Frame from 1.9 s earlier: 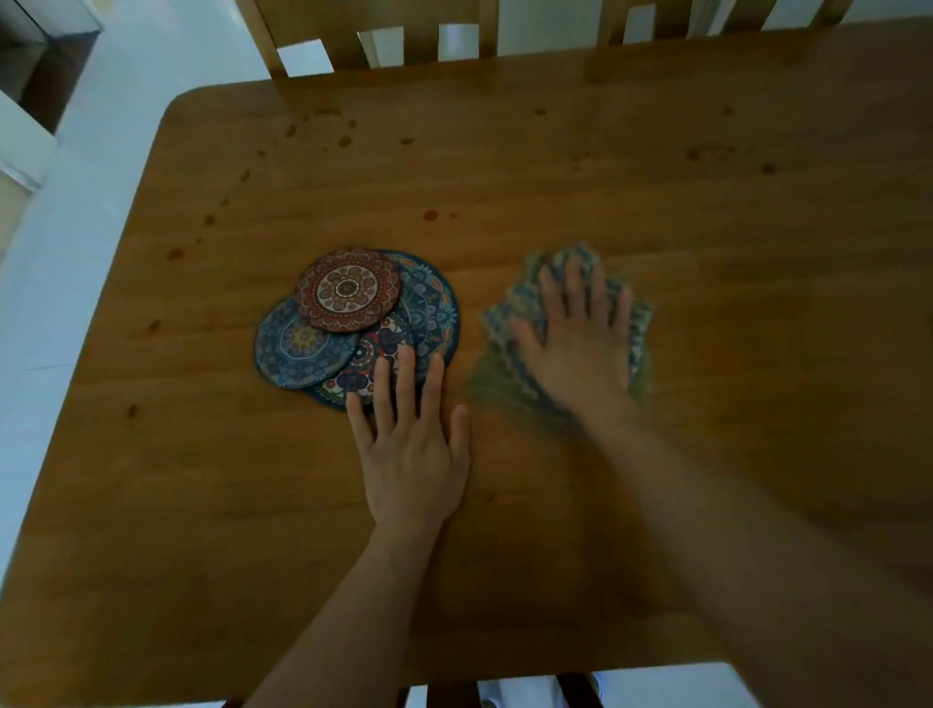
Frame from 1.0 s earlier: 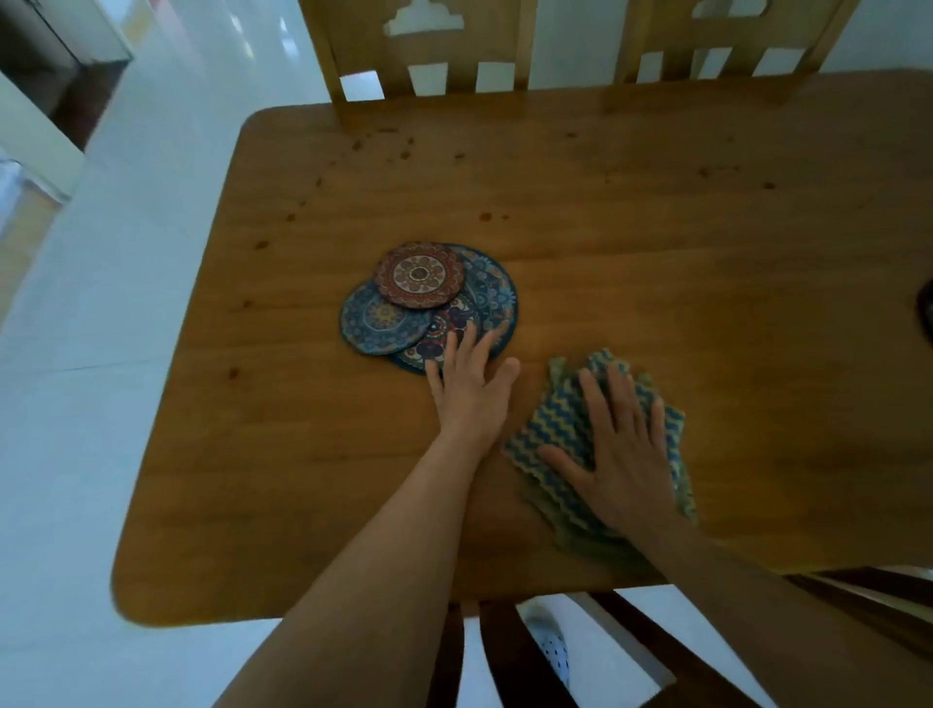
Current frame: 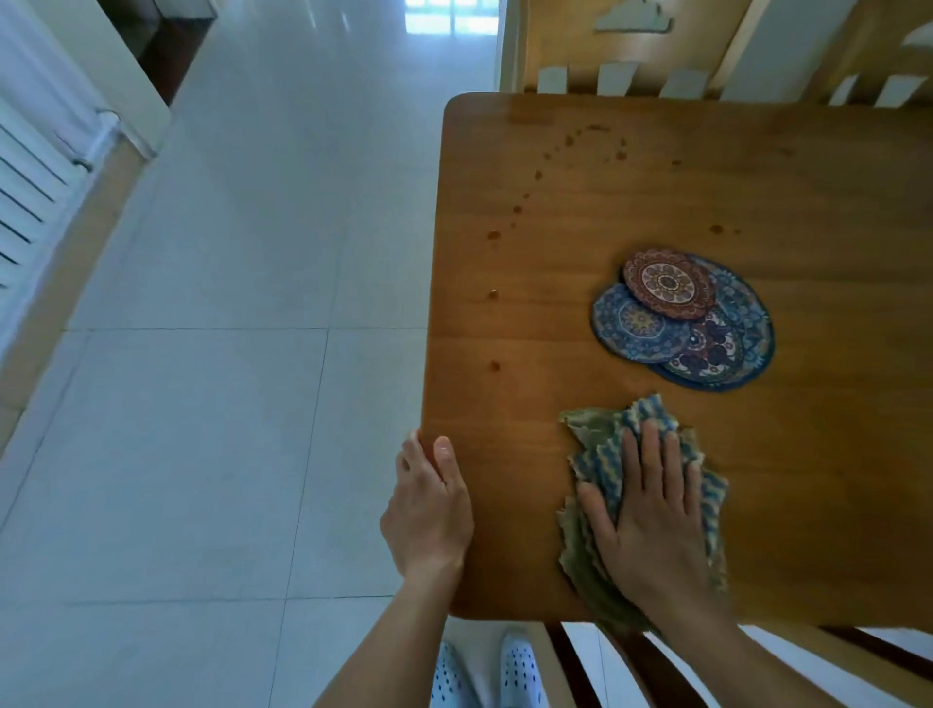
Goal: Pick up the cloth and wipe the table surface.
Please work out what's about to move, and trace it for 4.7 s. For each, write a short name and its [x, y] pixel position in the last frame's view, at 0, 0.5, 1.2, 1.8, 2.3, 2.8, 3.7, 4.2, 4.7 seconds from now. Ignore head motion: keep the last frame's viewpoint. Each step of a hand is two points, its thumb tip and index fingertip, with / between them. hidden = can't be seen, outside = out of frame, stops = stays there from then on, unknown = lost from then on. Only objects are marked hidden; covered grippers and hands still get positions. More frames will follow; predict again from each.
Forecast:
blue and green zigzag cloth: [643, 508] [510, 346] [667, 528] [547, 397] [497, 389] [478, 301] [482, 227] [536, 230] [505, 156]
left hand: [439, 439]/[417, 427] [447, 439]/[421, 419] [440, 437]/[421, 423] [479, 461]/[463, 408] [489, 354]/[504, 322] [512, 323]/[497, 275] [502, 242]/[521, 220] [564, 252]/[577, 221] [536, 167]/[543, 146]
right hand: [590, 481]/[633, 434] [468, 331]/[484, 290] [611, 566]/[628, 480] [497, 379]/[532, 327] [473, 354]/[518, 329] [605, 255]/[617, 233] [589, 258]/[616, 251] stops

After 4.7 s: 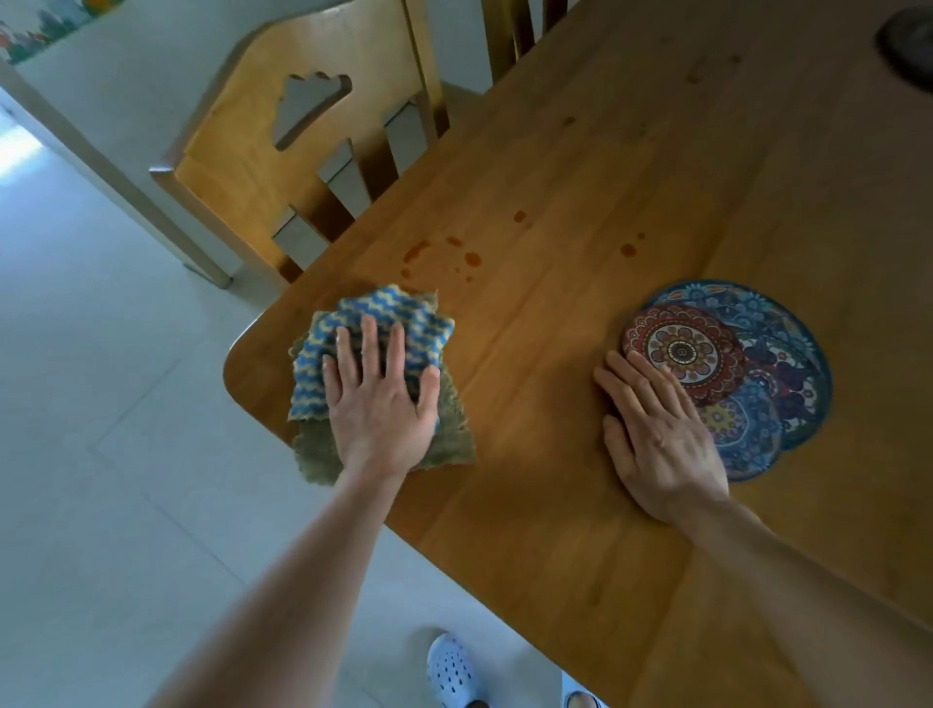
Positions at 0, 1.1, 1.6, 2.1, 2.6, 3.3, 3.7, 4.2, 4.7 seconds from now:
blue and green zigzag cloth: [376, 384] [471, 272] [412, 349] [508, 315] [474, 208] [509, 327] [545, 234] [433, 307] [451, 264]
left hand: [430, 366]/[393, 328] [513, 253]/[500, 229] [453, 353]/[446, 312] [552, 333]/[550, 295] [510, 200]/[503, 171] [524, 357]/[566, 349] [573, 241]/[594, 220] [456, 332]/[485, 298] [479, 269]/[481, 272]
right hand: [611, 414]/[602, 367] [608, 418]/[601, 372] [608, 415]/[604, 369] [676, 313]/[699, 305] [663, 321]/[699, 311] stops

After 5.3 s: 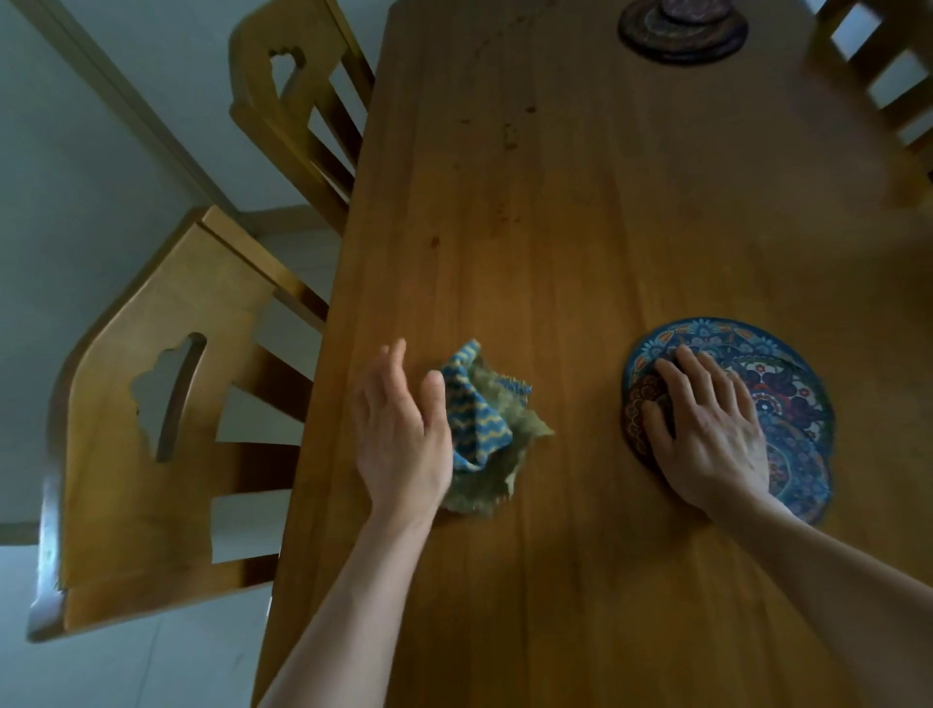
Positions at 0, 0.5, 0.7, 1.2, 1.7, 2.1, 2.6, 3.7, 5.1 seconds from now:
blue and green zigzag cloth: [478, 428] [420, 326] [580, 363] [389, 376] [381, 629] [692, 634] [835, 655] [532, 676] [409, 379]
left hand: [438, 371]/[408, 338] [456, 324]/[425, 296] [612, 390]/[595, 344] [413, 377]/[384, 346] [420, 649]/[383, 584] [772, 672]/[708, 591] [629, 613]/[556, 540] [400, 692]/[391, 602] [375, 389]/[393, 362]
right hand: [649, 402]/[665, 363] [650, 404]/[665, 364] [652, 405]/[666, 364] [648, 406]/[664, 364] [676, 410]/[672, 358] [855, 622]/[817, 573] [782, 686]/[778, 598] [456, 695]/[509, 610] [338, 383]/[410, 346]

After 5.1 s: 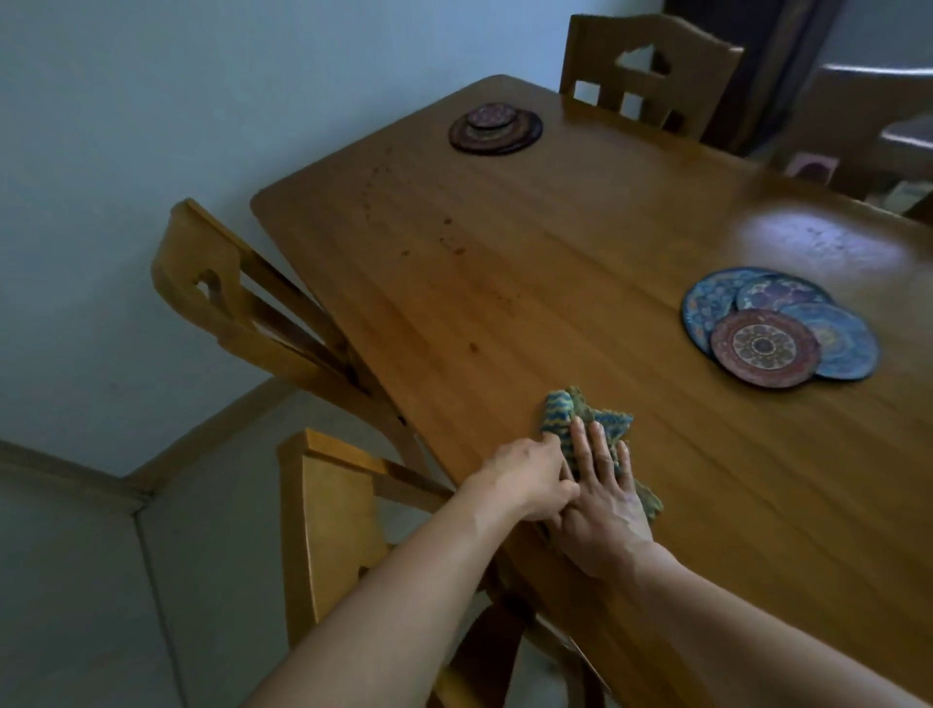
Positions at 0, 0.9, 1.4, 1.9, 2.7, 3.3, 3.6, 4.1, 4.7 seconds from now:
blue and green zigzag cloth: [592, 450] [555, 417] [557, 340] [580, 375] [538, 289] [577, 329] [621, 251] [633, 249] [546, 264]
left hand: [577, 478]/[552, 453] [410, 316]/[410, 294] [387, 275]/[368, 260] [387, 277]/[368, 261] [386, 277]/[370, 264] [480, 294]/[499, 272] [490, 297]/[510, 278] [491, 299]/[510, 279] [489, 299]/[501, 284]
right hand: [544, 499]/[553, 429] [510, 420]/[553, 389] [521, 324]/[570, 313] [547, 367]/[592, 355] [508, 286]/[541, 272] [549, 330]/[579, 310] [593, 247]/[623, 232] [611, 250]/[628, 232] [531, 277]/[533, 257]

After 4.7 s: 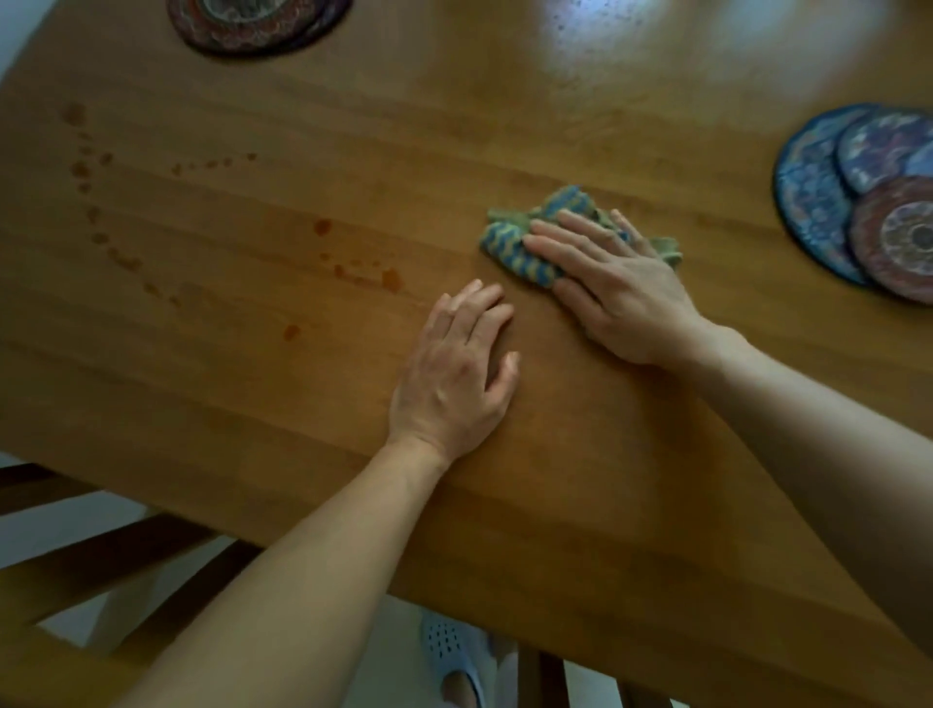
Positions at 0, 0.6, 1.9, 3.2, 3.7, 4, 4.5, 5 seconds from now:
blue and green zigzag cloth: [569, 244] [632, 391] [342, 372] [389, 394] [260, 359] [488, 369] [260, 437] [272, 320]
left hand: [510, 351]/[504, 307] [509, 352]/[506, 323] [177, 351]/[149, 332] [184, 350]/[150, 331] [184, 352]/[153, 334] [176, 353]/[148, 330] [177, 351]/[155, 334] [165, 347]/[149, 328]
right hand: [558, 278]/[529, 236] [603, 444]/[590, 373] [333, 427]/[308, 367] [386, 354]/[380, 303] [246, 346]/[245, 312] [477, 347]/[502, 306] [233, 446]/[219, 386] [244, 308]/[265, 248]

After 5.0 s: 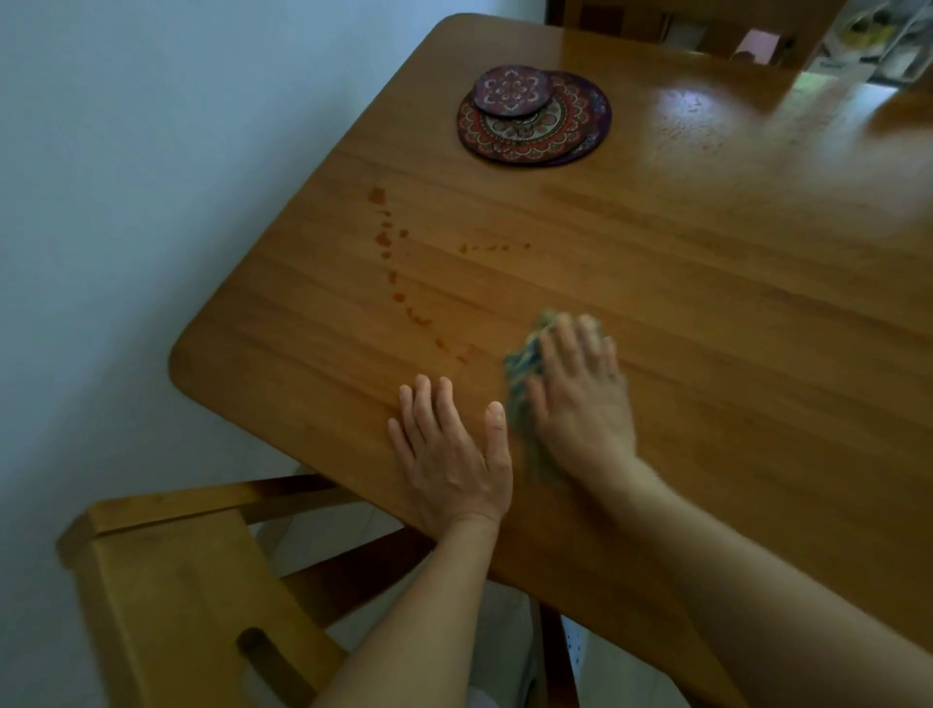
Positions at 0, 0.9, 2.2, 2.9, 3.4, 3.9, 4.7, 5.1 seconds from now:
blue and green zigzag cloth: [551, 387] [330, 334] [430, 315] [404, 260] [503, 239] [456, 274] [345, 191] [431, 241]
left hand: [492, 401]/[441, 378] [287, 304]/[296, 299] [323, 282]/[308, 257] [321, 279]/[307, 255] [322, 280]/[309, 257] [320, 284]/[314, 263] [288, 254]/[292, 230] [287, 249]/[289, 227]
right hand: [534, 373]/[551, 324] [276, 354]/[294, 302] [411, 303]/[450, 269] [395, 237]/[400, 215] [546, 193]/[544, 180] [431, 278]/[467, 251] [324, 186]/[322, 163] [416, 245]/[427, 215]

